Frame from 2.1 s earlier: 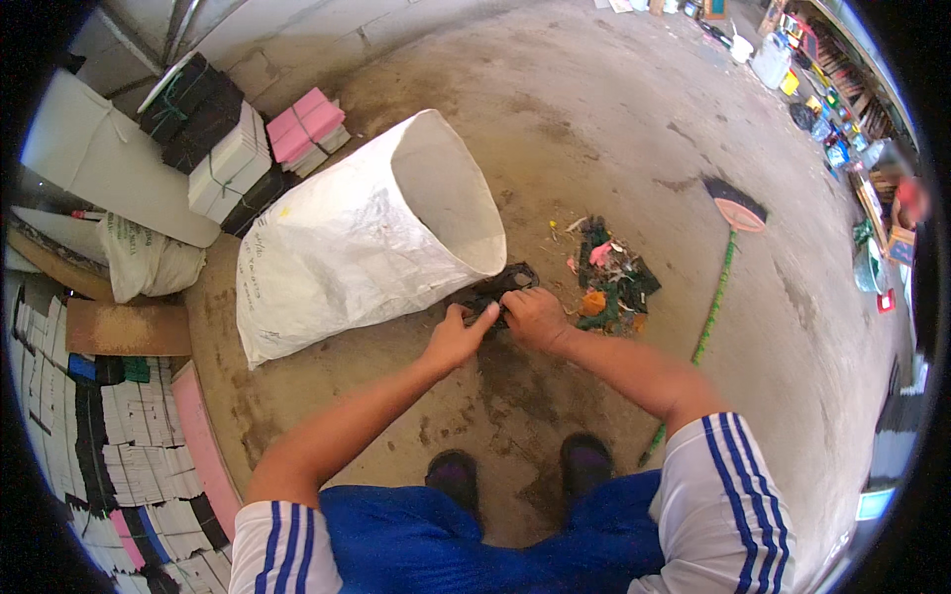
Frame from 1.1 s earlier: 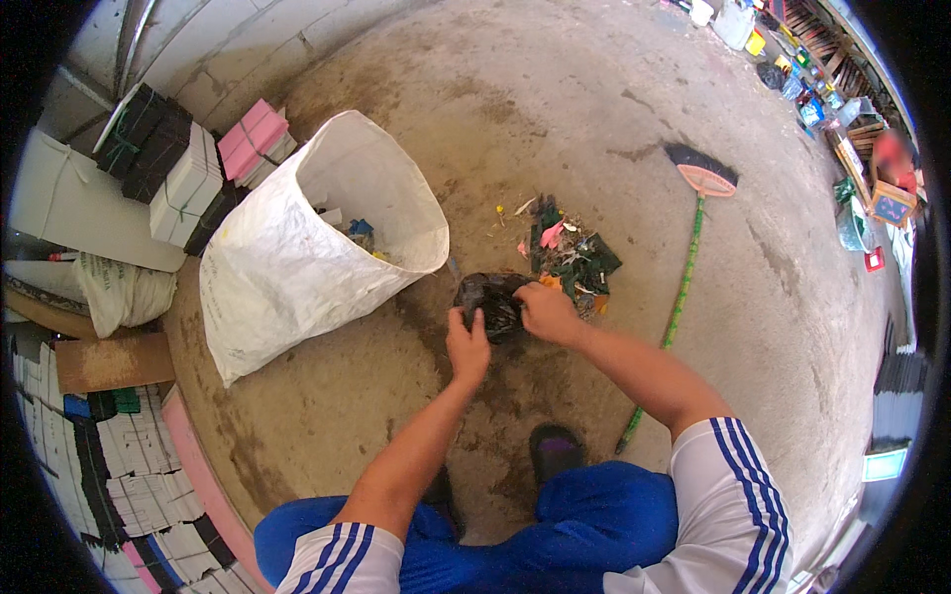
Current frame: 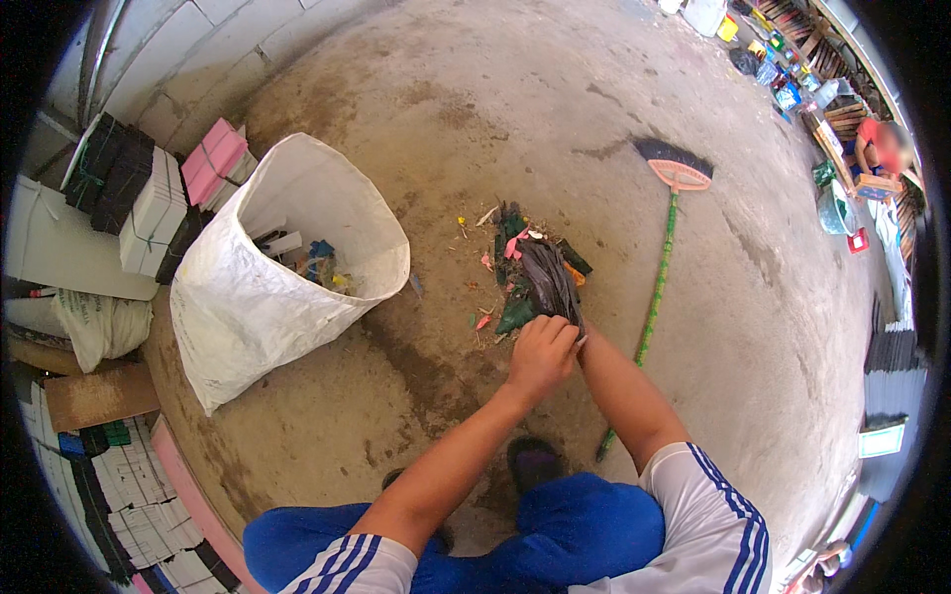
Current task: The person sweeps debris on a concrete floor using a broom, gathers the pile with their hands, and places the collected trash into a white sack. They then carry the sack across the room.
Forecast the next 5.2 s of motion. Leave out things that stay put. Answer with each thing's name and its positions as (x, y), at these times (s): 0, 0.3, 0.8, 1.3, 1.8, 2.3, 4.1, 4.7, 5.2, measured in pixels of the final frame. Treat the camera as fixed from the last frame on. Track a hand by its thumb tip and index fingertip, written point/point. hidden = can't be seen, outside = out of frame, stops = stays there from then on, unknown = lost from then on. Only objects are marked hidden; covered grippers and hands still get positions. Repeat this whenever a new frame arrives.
black plastic bag: (548, 279) (572, 264) (533, 264) (503, 261) (521, 291) (527, 285) (500, 200) (373, 249) (448, 202)
white woven sack: (285, 273) (285, 273) (285, 273) (285, 273) (285, 273) (285, 273) (315, 290) (316, 274) (305, 281)
pile of mixed debris: (520, 275) (520, 275) (498, 279) (517, 316) (528, 334) (518, 325) (502, 315) stops
left hand: (578, 345)/(574, 331) (465, 321)/(434, 306) (482, 313)/(455, 296) (506, 352)/(476, 319) (480, 326)/(463, 301) (356, 287)/(306, 305) (422, 321)/(408, 313) (418, 311)/(397, 297) (496, 299)/(469, 282)
right hand: (519, 268)/(515, 253) (541, 256)/(537, 248) (489, 266)/(487, 242) (487, 289)/(474, 257) (505, 311)/(498, 288) (504, 295)/(497, 279) (508, 197)/(490, 211) (383, 229)/(376, 241) (496, 187)/(465, 190)

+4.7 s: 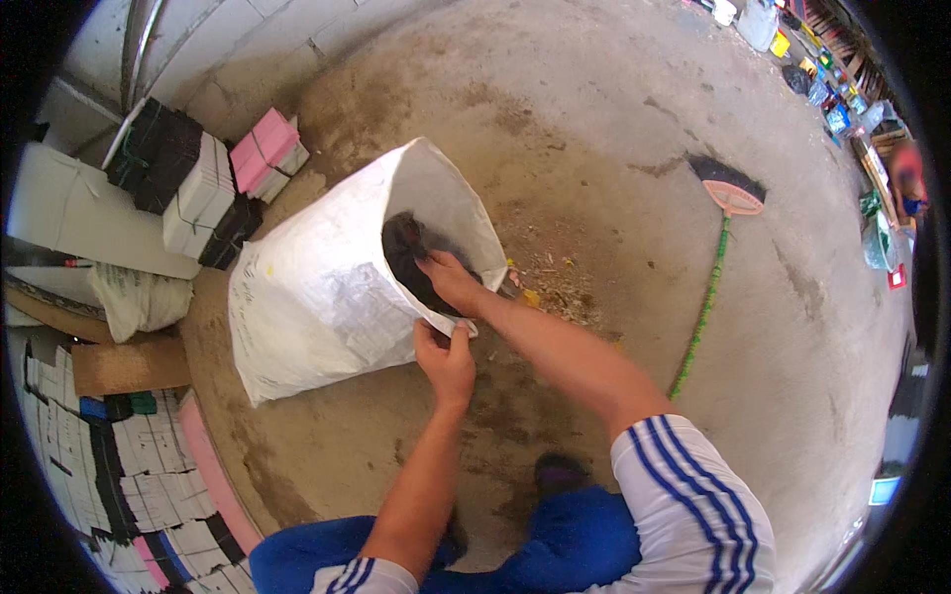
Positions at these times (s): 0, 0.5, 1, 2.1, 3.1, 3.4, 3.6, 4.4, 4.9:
black plastic bag: (416, 255) (495, 213) (515, 230) (506, 206) (573, 238) (536, 240) (484, 236) (537, 278) (525, 289)
white woven sack: (357, 278) (346, 284) (346, 284) (339, 287) (337, 281) (340, 281) (347, 272) (342, 287) (351, 283)
left hand: (459, 322)/(439, 307) (539, 317)/(513, 298) (459, 242)/(470, 245) (359, 268)/(365, 268) (368, 275)/(353, 262) (373, 285)/(355, 269) (387, 279)/(368, 261) (411, 298)/(404, 285) (434, 309)/(424, 292)
right hand: (428, 237)/(420, 247) (544, 202)/(512, 202) (562, 203)/(531, 203) (570, 180)/(551, 185) (567, 269)/(575, 253) (510, 256)/(505, 228) (461, 247)/(459, 225) (520, 292)/(514, 275) (523, 299)/(516, 286)

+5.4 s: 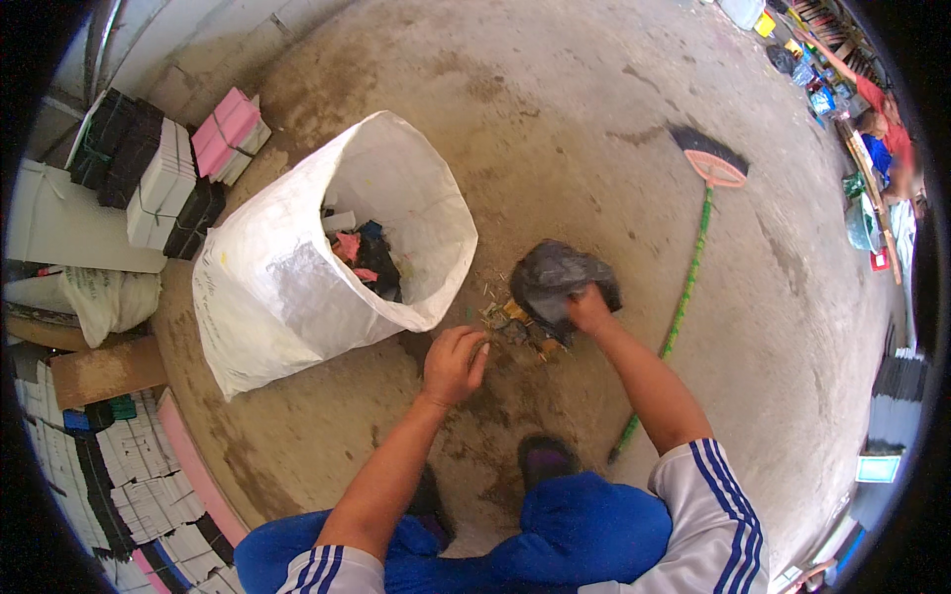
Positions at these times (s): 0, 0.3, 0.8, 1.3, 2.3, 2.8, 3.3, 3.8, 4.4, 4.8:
black plastic bag: (562, 281) (591, 284) (638, 311) (542, 341) (584, 338) (574, 307) (539, 294) (527, 297) (453, 224) (394, 244)
pile of mixed debris: (520, 324) (520, 324) (520, 324) (520, 324) (544, 298) hidden hidden hidden hidden hidden
left hand: (484, 350)/(479, 335) (582, 343)/(556, 328) (609, 380)/(599, 382) (444, 381)/(425, 377) (511, 307)/(484, 282) (526, 296)/(501, 270) (523, 299)/(493, 272) (435, 293)/(443, 297) (469, 315)/(477, 325) (479, 331)/(476, 332)
right hand: (559, 305)/(559, 286) (580, 302)/(592, 283) (612, 292)/(626, 276) (507, 361)/(504, 337) (544, 339)/(551, 306) (536, 307)/(542, 286) (532, 280)/(523, 269) (512, 297)/(511, 280) (425, 242)/(402, 215) (349, 279)/(349, 257)

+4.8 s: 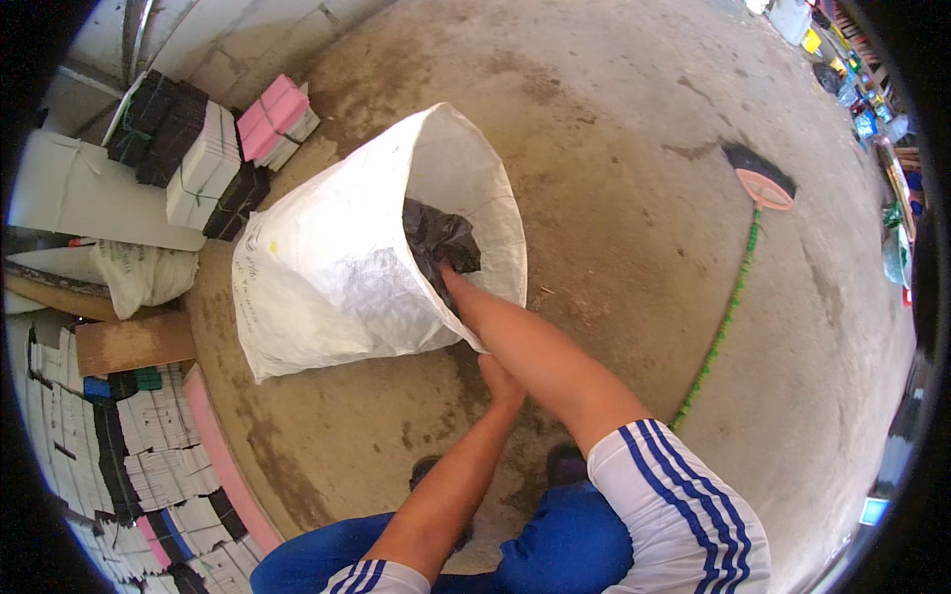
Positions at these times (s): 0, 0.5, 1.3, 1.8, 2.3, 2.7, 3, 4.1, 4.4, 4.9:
black plastic bag: (440, 242) (552, 216) (625, 264) (556, 249) (473, 268) (556, 238) (529, 259) (558, 310) (484, 393) (498, 319)
white woven sack: (374, 252) (378, 249) (351, 256) (353, 262) (349, 261) (348, 266) (348, 270) (348, 262) (360, 261) (361, 264)
left hand: (521, 337)/(517, 337) (526, 319)/(530, 330) (393, 263)/(398, 250) (372, 279)/(378, 262) (369, 289)/(370, 268) (374, 292)/(375, 271) (391, 296)/(398, 275) (388, 298)/(394, 281) (422, 314)/(428, 297) (420, 316)/(425, 300)
right hand: (391, 274)/(393, 252) (515, 221)/(522, 202) (598, 286)/(608, 274) (551, 278)/(556, 267) (462, 277)/(461, 271) (536, 247)/(536, 231) (540, 276)/(532, 260) (538, 344)/(536, 325) (475, 397)/(468, 380) (495, 329)/(493, 321)

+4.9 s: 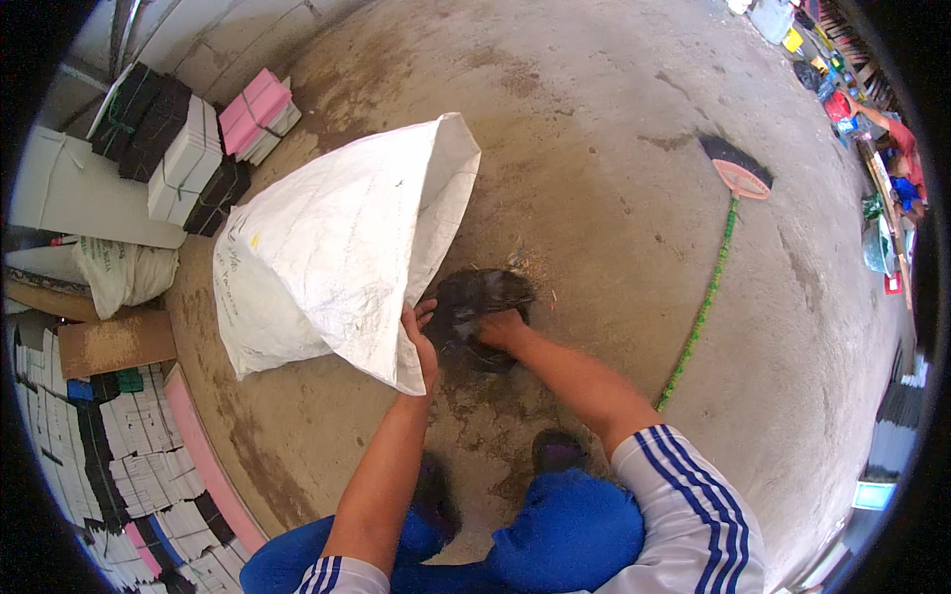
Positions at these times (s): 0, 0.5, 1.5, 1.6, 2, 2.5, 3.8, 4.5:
black plastic bag: (481, 307) (570, 295) (538, 263) (567, 266) (506, 225) (420, 251) (546, 273) (565, 284)
white woven sack: (345, 252) (355, 245) (349, 253) (370, 239) (369, 241) (358, 247) (357, 248) (367, 243)
left hand: (406, 302)/(410, 286) (426, 295)/(431, 282) (441, 310)/(459, 301) (459, 311)/(474, 305) (483, 330)/(489, 326) (493, 362)/(480, 342) (431, 295)/(455, 286) (445, 301)/(459, 291)
right hand: (479, 317)/(476, 309) (547, 309)/(550, 292) (526, 275)/(526, 266) (539, 272)/(537, 264) (478, 238)/(477, 223) (378, 304)/(376, 289) (518, 311)/(530, 299) (532, 304)/(539, 286)

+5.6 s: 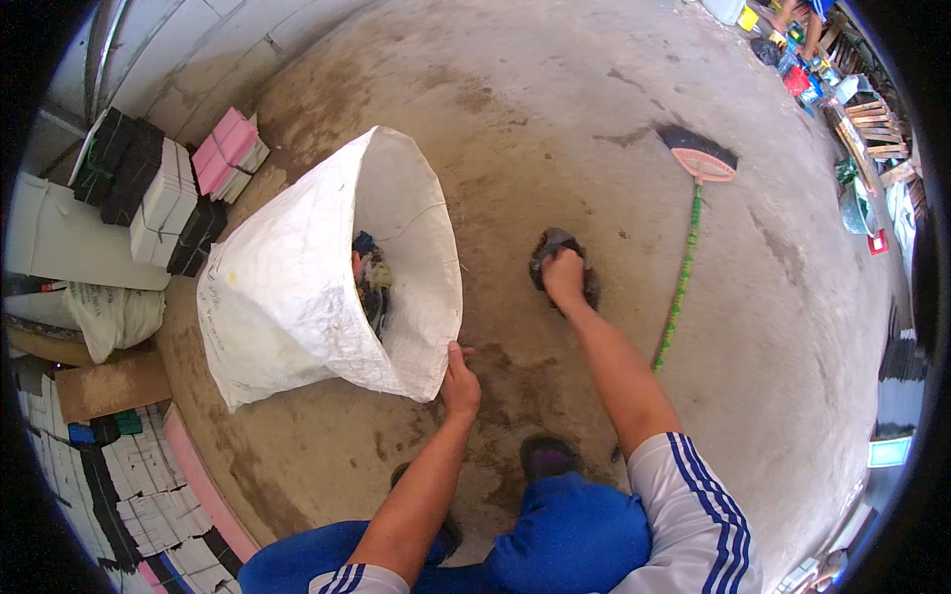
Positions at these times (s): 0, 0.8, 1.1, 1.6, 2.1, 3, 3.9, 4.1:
black plastic bag: (562, 263) (403, 250) (568, 236) (570, 280) (586, 281) (409, 264) (500, 263) (521, 239)
left hand: (445, 344)/(464, 344) (444, 346)/(454, 349) (432, 332)/(449, 333) (431, 328)/(453, 334) (429, 330)/(452, 335) (450, 342)/(453, 339) (405, 340)/(429, 344) (428, 335)/(447, 342)
right hand: (540, 257)/(545, 259) (398, 287)/(393, 268) (555, 252)/(548, 234) (544, 302)/(548, 286) (560, 276)/(562, 269) (347, 286)/(354, 278) (486, 254)/(486, 250) (511, 236)/(514, 232)

